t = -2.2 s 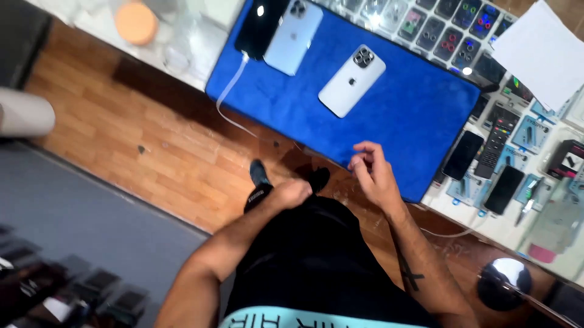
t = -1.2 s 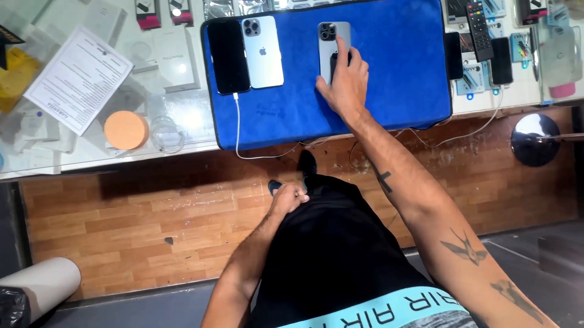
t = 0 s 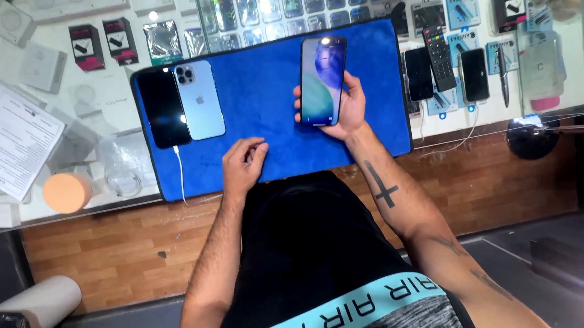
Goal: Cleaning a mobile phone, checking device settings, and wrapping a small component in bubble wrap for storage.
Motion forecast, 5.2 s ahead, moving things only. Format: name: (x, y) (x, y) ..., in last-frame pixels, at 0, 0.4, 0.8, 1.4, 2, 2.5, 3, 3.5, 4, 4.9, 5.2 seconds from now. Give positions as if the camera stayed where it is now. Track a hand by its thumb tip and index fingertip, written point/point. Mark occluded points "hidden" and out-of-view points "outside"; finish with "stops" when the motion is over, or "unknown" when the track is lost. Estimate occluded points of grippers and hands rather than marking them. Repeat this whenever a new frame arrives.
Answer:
dark gray smartphone: (322, 81) (318, 83) (296, 93) stops
left hand: (265, 143)/(262, 140) (276, 138)/(268, 128) (310, 143)/(266, 93) (300, 134)/(266, 89) (304, 136)/(268, 93) stops
right hand: (347, 73)/(307, 78) (339, 75)/(304, 81) (313, 85)/(282, 86) (294, 137)/(295, 82) (305, 106)/(295, 85) (308, 112)/(297, 84) (298, 116)/(297, 87) (300, 114)/(296, 86) (293, 125)/(293, 87) (306, 95)/(296, 82) (309, 97)/(294, 82)

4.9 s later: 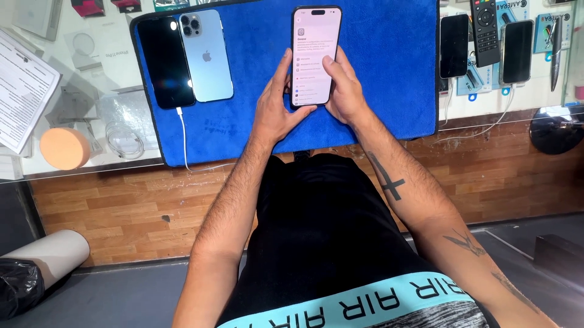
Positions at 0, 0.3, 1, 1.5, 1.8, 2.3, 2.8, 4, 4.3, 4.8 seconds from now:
dark gray smartphone: (315, 56) (313, 55) (304, 50) (310, 52) (309, 54) (309, 59) (309, 58) (308, 58) (297, 66) (291, 73)
left hand: (317, 106)/(286, 56) (317, 106)/(285, 53) (317, 103)/(275, 46) (318, 106)/(283, 49) (319, 108)/(281, 49) (317, 112)/(282, 50) (317, 110)/(282, 50) (321, 116)/(279, 49) (311, 111)/(273, 47) (303, 116)/(295, 50)
right hand: (326, 58)/(315, 42) (328, 61)/(313, 42) (308, 92)/(310, 39) (334, 49)/(299, 47) (333, 46)/(294, 50) (330, 47)/(292, 53) (330, 48)/(293, 53) (328, 47)/(290, 51) (318, 54)/(286, 53) (312, 63)/(294, 46)

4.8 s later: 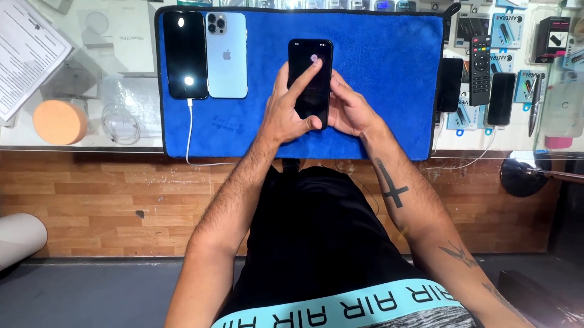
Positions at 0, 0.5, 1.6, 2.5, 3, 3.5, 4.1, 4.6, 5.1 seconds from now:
dark gray smartphone: (309, 84) (318, 83) (328, 67) outside outside outside outside outside outside
left hand: (318, 125)/(318, 64) (318, 129)/(285, 53) (211, 181)/(209, 184) outside (30, 266)/(43, 258) outside outside outside outside
right hand: (330, 78)/(313, 61) (343, 70)/(301, 76) (350, 64)/(304, 56) outside outside outside outside outside outside

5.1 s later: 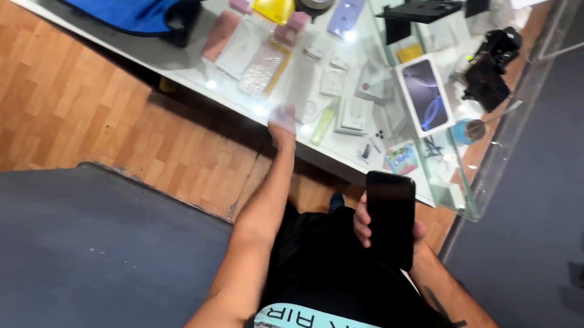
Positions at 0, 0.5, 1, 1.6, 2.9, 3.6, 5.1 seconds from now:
dark gray smartphone: (391, 220) (274, 160) (140, 79) outside outside outside (59, 18)
clear bubble wrap sleeve: (294, 89) (147, 153) (84, 116) (16, 15) outside outside (55, 6)
left hand: (294, 111)/(284, 109) (127, 181)/(126, 176) (34, 133)/(45, 122) outside outside outside outside
right hand: (422, 235)/(362, 197) (275, 158)/(272, 136) (149, 89)/(140, 41) outside outside outside (61, 34)/(73, 39)

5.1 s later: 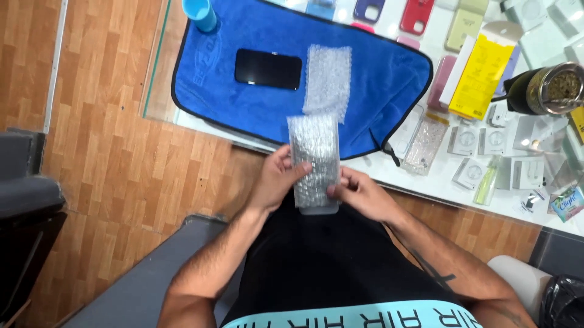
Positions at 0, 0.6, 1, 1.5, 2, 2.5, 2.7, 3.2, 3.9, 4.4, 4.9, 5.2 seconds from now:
dark gray smartphone: (317, 170) (293, 155) (262, 152) (259, 185) (255, 181) (262, 168) (282, 161) hidden hidden hidden hidden hidden
clear bubble wrap sleeve: (315, 162) (291, 150) (260, 149) (257, 182) (253, 179) (260, 166) (282, 158) hidden hidden hidden hidden hidden
bubble-wrapped white phone: hidden outside outside outside outside (349, 13) (341, 131) (286, 175) (293, 182) (264, 155) (210, 95) (232, 82)
black smartphone: (268, 69) (268, 69) (268, 69) (268, 69) (268, 69) (268, 69) (268, 69) (268, 69) (268, 69) (268, 69) (268, 62) (326, 52)
left hand: (314, 163)/(309, 144) (296, 142)/(301, 122) (257, 138)/(266, 117) (248, 174)/(258, 147) (243, 168)/(254, 141) (235, 148)/(271, 135) (247, 136)/(297, 125) (289, 181)/(297, 145) (302, 174)/(293, 152) (280, 154)/(256, 134) (222, 98)/(201, 83) (239, 85)/(222, 60)
right hand: (326, 188)/(324, 183) (309, 180)/(309, 182) (316, 72)/(310, 70) outside outside (371, 42)/(359, 17) (373, 133)/(351, 119) (284, 155)/(255, 129) (303, 160)/(304, 136) (307, 105)/(304, 98) (274, 82)/(259, 37) (314, 66)/(341, 25)

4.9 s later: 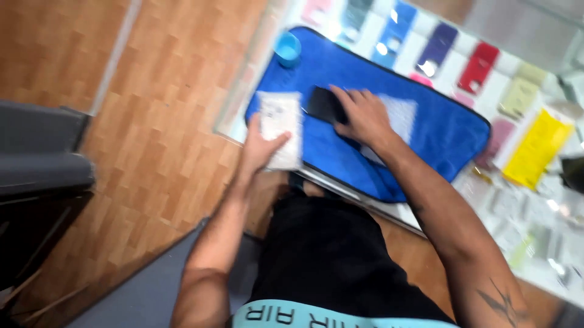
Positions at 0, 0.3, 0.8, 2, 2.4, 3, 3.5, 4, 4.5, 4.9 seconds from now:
bubble-wrapped white phone: (279, 130) (301, 122) (315, 109) (310, 110) stops
black smartphone: (334, 108) (395, 114) (438, 151) (467, 156) (473, 168) (456, 167) (459, 157) (447, 151) (414, 145) (398, 147)
clear bubble wrap sleeve: (394, 126) (394, 126) (394, 126) (389, 117) (381, 120) (399, 128) (407, 141) (407, 145) (406, 152) (393, 154)
left hand: (290, 135)/(272, 117) (309, 127)/(294, 101) (319, 118)/(311, 88) (366, 134)/(378, 130) (377, 155)/(380, 143) (401, 144)/(398, 145) (412, 150)/(411, 146) (402, 172)/(428, 144) (405, 153)/(418, 119) (401, 151)/(415, 130)
right hand: (337, 128)/(334, 88) (386, 127)/(415, 95) (430, 149)/(463, 132) (443, 161)/(490, 138) (454, 172)/(494, 151) (437, 173)/(475, 153) (423, 165)/(484, 144) (425, 158)/(471, 135) (420, 151)/(454, 128) (418, 152)/(423, 141)

